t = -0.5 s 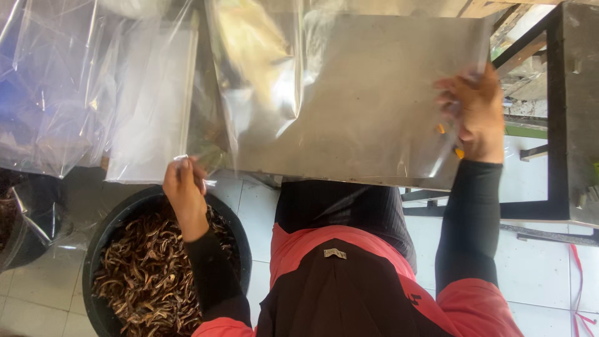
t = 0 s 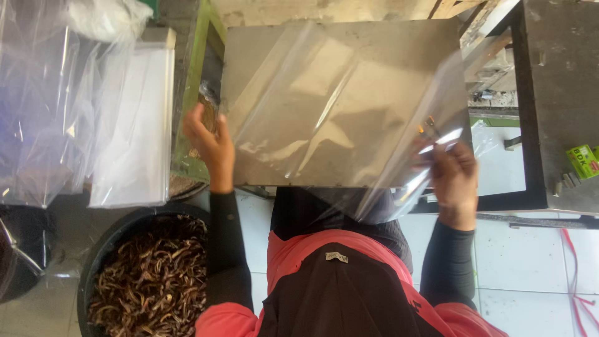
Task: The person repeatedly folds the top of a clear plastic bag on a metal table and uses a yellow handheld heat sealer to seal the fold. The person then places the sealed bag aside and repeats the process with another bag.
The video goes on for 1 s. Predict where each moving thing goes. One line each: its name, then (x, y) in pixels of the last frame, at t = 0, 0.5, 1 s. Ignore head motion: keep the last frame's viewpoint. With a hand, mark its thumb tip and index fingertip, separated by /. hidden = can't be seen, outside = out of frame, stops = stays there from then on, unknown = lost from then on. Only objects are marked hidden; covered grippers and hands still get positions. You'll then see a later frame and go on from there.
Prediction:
clear plastic bag sheet: (342, 122) (312, 129) (314, 136)
left hand: (225, 117)/(207, 106) (330, 179)/(330, 176) (319, 163)/(321, 159)
right hand: (439, 146)/(433, 141) (327, 190)/(339, 187) (386, 152)/(403, 154)

